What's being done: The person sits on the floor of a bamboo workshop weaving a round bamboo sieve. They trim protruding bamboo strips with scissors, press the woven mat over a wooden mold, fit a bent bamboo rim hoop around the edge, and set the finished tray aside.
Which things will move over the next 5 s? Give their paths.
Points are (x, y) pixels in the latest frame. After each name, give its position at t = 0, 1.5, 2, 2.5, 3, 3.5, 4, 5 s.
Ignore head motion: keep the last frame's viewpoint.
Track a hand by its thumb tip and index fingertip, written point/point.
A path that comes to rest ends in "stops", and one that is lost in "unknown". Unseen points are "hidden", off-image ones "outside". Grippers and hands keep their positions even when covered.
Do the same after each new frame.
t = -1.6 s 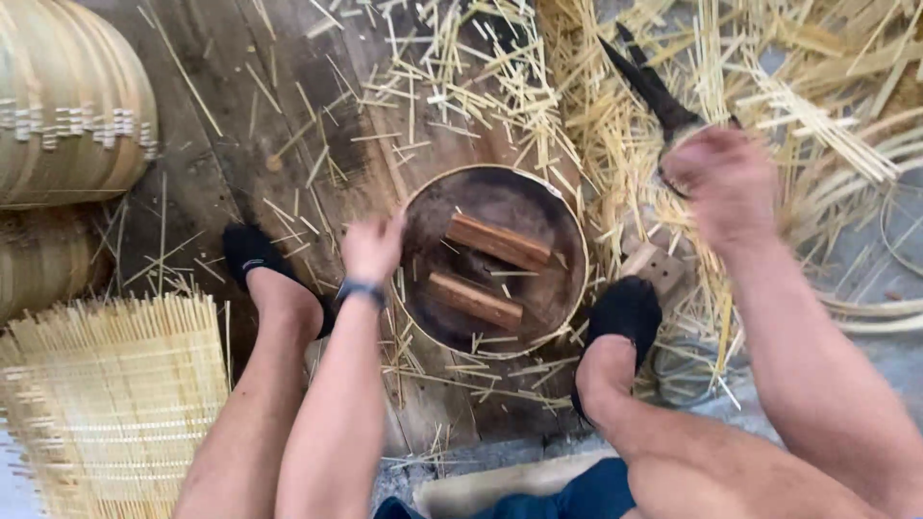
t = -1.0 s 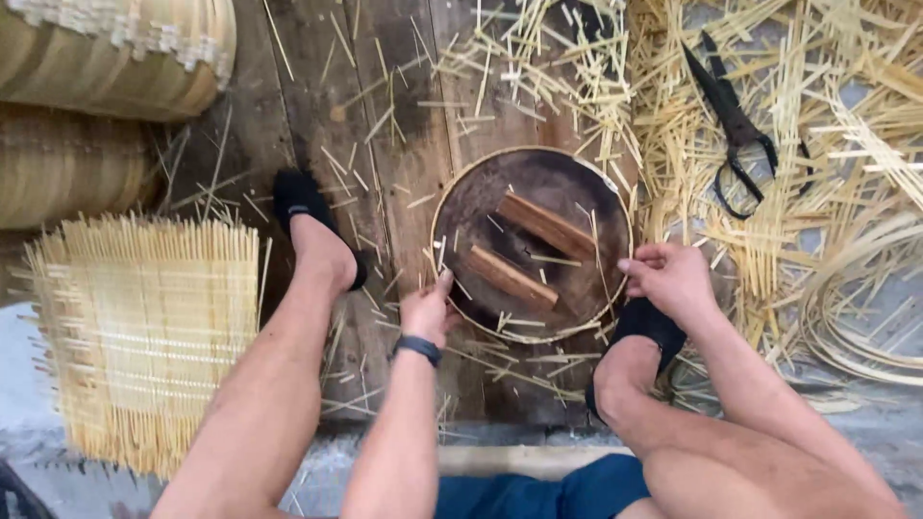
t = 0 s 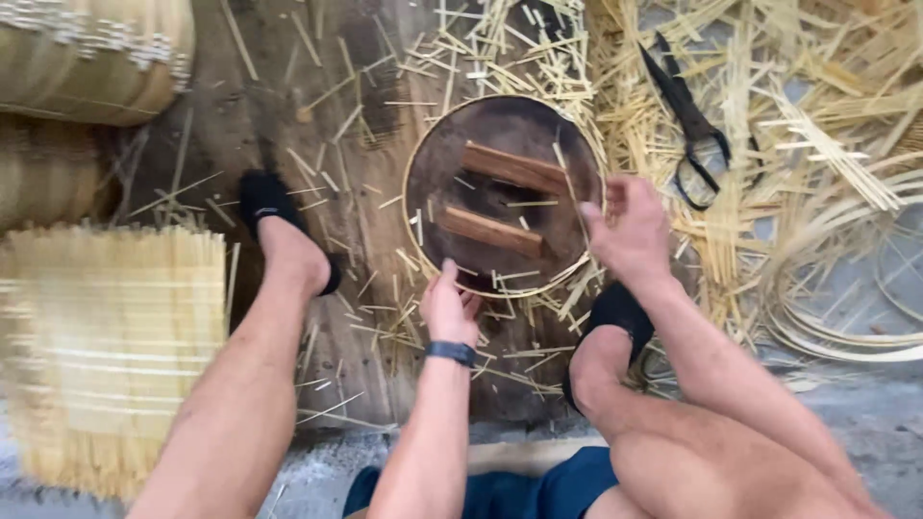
round dark wooden mold: (503, 195) (619, 278) (550, 173) (497, 164) (497, 164) hidden hidden hidden
round woven bamboo tray: (503, 196) (418, 125) outside outside hidden hidden hidden hidden
woven bamboo mat: (113, 353) (113, 353) (113, 353) (120, 368) (16, 205) (499, 180) (491, 175) (500, 175)
left hand: (452, 267)/(450, 269) (414, 206)/(425, 201) (299, 267)/(264, 217) (247, 350)/(222, 336) (147, 310)/(142, 280) (439, 234)/(428, 204) (471, 257)/(445, 173) (509, 294)/(526, 221)
right hand: (576, 213)/(598, 192) (672, 302)/(666, 271) (610, 205)/(588, 195) (551, 279)/(541, 291) (609, 218)/(586, 229) (618, 184)/(615, 175) (605, 189)/(616, 184) (790, 308)/(796, 304)

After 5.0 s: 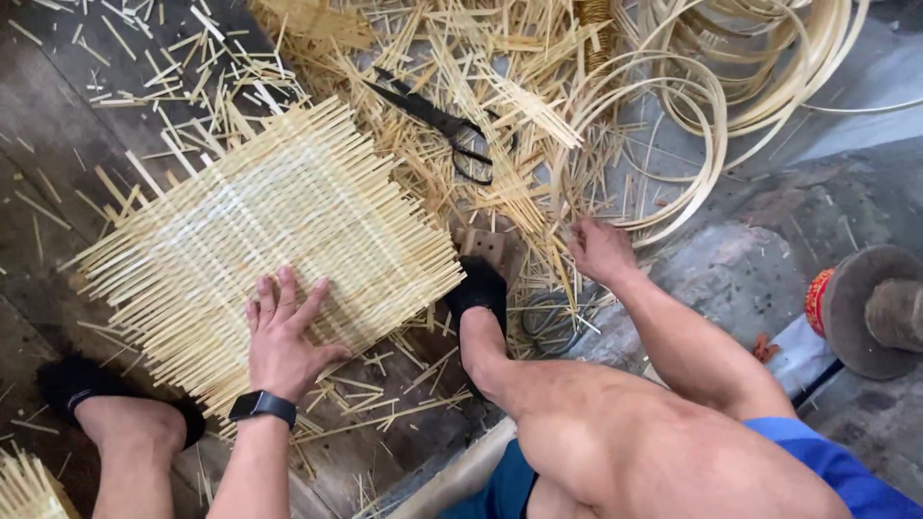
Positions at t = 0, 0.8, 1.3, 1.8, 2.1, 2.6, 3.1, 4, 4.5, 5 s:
woven bamboo mat: (274, 252) (250, 278) (250, 278) (250, 278) (250, 278) (250, 278) (250, 278) (250, 278) (255, 258) (262, 253)
bamboo rim hoop: (642, 147) (690, 39) (171, 216) (179, 265) (227, 268) (269, 265) (285, 260) (284, 257) (275, 251) (278, 260)
left hand: (349, 350)/(325, 278) (337, 262)/(283, 215) (37, 305)/(87, 271) (12, 326)/(88, 300) (86, 319)/(127, 333) (183, 325)/(169, 326) (208, 324)/(198, 324) (215, 325)/(205, 325) (189, 186)/(191, 184) (204, 184)/(217, 188)
right hand: (580, 230)/(582, 224) (517, 187)/(515, 189) unknown

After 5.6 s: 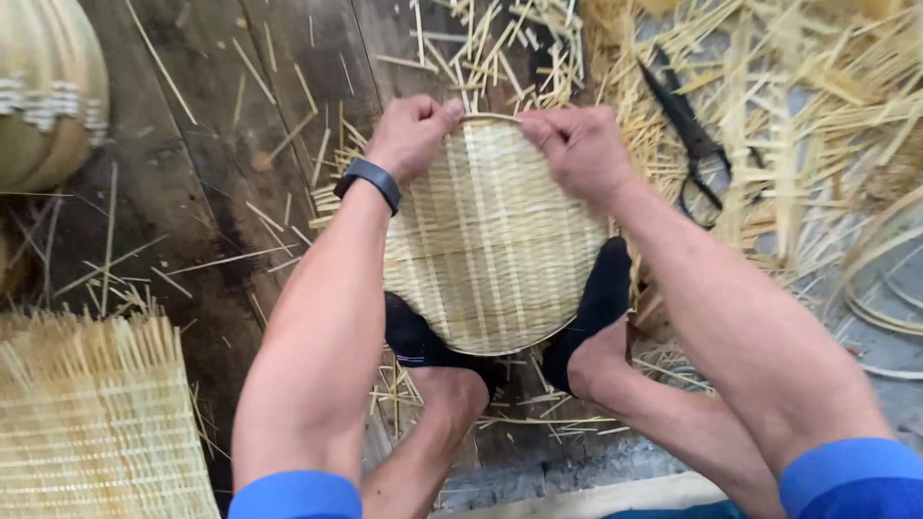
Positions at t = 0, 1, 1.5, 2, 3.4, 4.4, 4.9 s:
woven bamboo mat: (493, 234) (481, 260) (487, 248) (500, 269) (508, 261) (526, 261) (500, 260)
bamboo rim hoop: (493, 234) (479, 256) (488, 244) (500, 271) hidden hidden hidden
left hand: (457, 103)/(443, 129) (410, 129)/(410, 126) (369, 166)/(382, 187) (333, 237)/(346, 256) (525, 247)/(425, 251) (495, 272)/(454, 217) (553, 268)/(482, 219)
right hand: (528, 122)/(529, 131) (434, 121)/(415, 108) (415, 136)/(430, 125) (743, 252)/(747, 215) (504, 243)/(467, 174) (537, 243)/(539, 192) (684, 198)/(724, 163)

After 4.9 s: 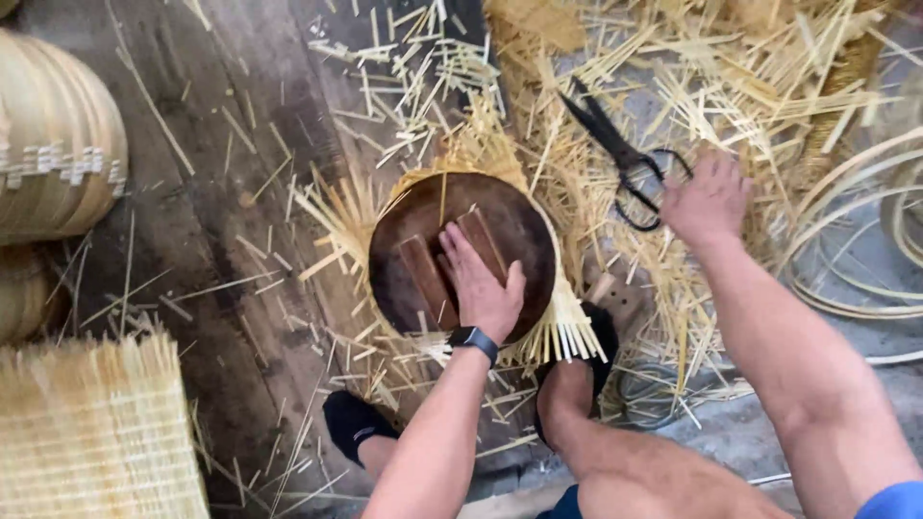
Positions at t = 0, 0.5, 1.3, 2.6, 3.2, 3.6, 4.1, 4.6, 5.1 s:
black scissors: (625, 156) (634, 196) (542, 193) (547, 186) (530, 178) (515, 180) (521, 178) (540, 184) (557, 182)
left hand: (520, 265)/(450, 228) (514, 266)/(449, 222) (514, 273)/(455, 216) (486, 303)/(508, 246) (477, 314)/(513, 278) (509, 229)/(422, 251) (522, 264)/(437, 239) (516, 296)/(455, 234) (494, 313)/(474, 240)
right hand: (652, 193)/(683, 155) (638, 248)/(658, 237) (589, 199)/(609, 185) (594, 191)/(608, 177) (585, 177)/(599, 180) (575, 181)/(596, 179) (576, 191)/(595, 184) (577, 180)/(599, 170) (594, 164)/(609, 174)

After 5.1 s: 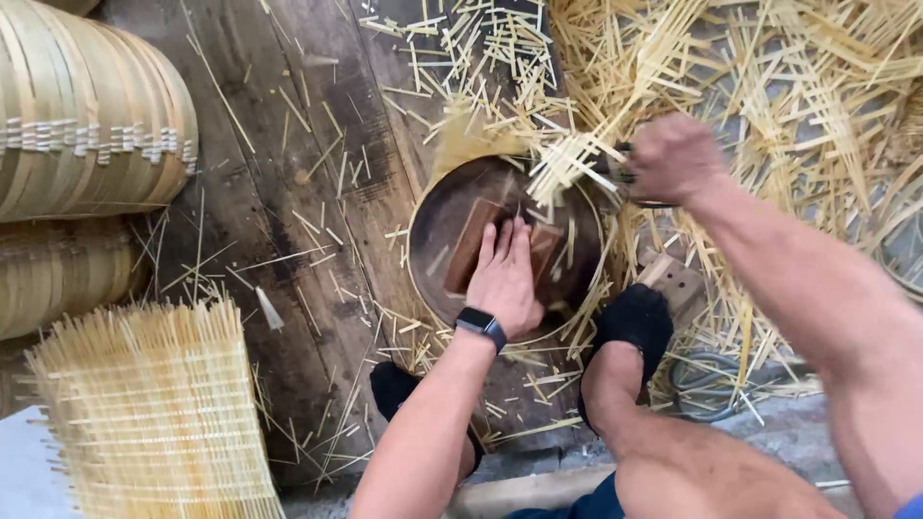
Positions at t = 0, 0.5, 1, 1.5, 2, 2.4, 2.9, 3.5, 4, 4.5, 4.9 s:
black scissors: (606, 166) (609, 169) (617, 164) (594, 172) (765, 90) (755, 99) stops
round dark wooden mold: (505, 248) (502, 252) (504, 253) (501, 262) (505, 265) (517, 266) (510, 260) (501, 263) (499, 214) (503, 214) (459, 204)
woven bamboo mat: (505, 248) (502, 252) (504, 253) (501, 262) (505, 265) (518, 265) (511, 258) (497, 264) (491, 217) (496, 220) (405, 210)
bamboo rim hoop: (505, 248) (502, 252) (504, 253) (501, 262) (505, 265) (518, 265) (511, 258) (497, 264) (491, 217) (496, 220) (414, 213)
left hand: (534, 300)/(515, 225) (526, 308)/(536, 239) (510, 306)/(546, 268) (492, 321)/(526, 306) (504, 219)/(504, 210) (554, 182)/(539, 175) (461, 180)/(456, 184) (416, 269)/(406, 271) (450, 288)/(448, 296) (483, 302)/(472, 312) (433, 277)/(405, 264)
right hand: (647, 146)/(664, 157) (654, 153)/(670, 155) (647, 165)/(682, 168) (639, 166)/(658, 161) (737, 154)/(805, 139) (595, 260)/(607, 255) (636, 248)/(629, 230) (588, 275)/(600, 275) (603, 222)/(609, 223) (599, 226)/(609, 219) (463, 259)/(485, 216)

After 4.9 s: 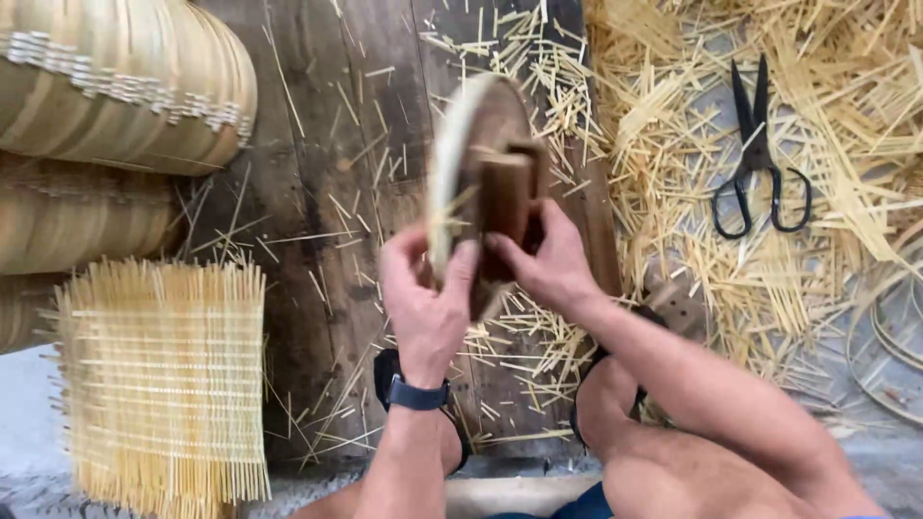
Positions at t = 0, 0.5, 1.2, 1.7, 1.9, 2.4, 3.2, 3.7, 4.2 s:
round dark wooden mold: (493, 195) (543, 215) (632, 335) (571, 255) (533, 223) (526, 223) hidden hidden hidden
woven bamboo mat: (461, 180) (524, 195) (468, 219) outside hidden hidden hidden hidden hidden
bamboo rim hoop: (469, 185) (527, 199) (468, 219) outside hidden hidden hidden hidden hidden
woven bamboo mat: (166, 386) (166, 386) (166, 386) (166, 386) (166, 386) (140, 322) (522, 212) (508, 207) (523, 205)
left hand: (465, 251)/(439, 238) (473, 201)/(472, 166) (444, 287)/(454, 289) (393, 226)/(356, 198) (299, 348)/(216, 330) (189, 354)/(189, 362) (432, 252)/(381, 242) (422, 234)/(412, 220) (507, 305)/(530, 243)
right hand: (489, 245)/(512, 211) (557, 262)/(559, 236) (618, 288)/(607, 262) (599, 263)/(585, 251) (613, 266)/(579, 255) (589, 299)/(578, 317) (624, 227)/(631, 200) (609, 220)/(621, 200) (612, 227)/(622, 209)

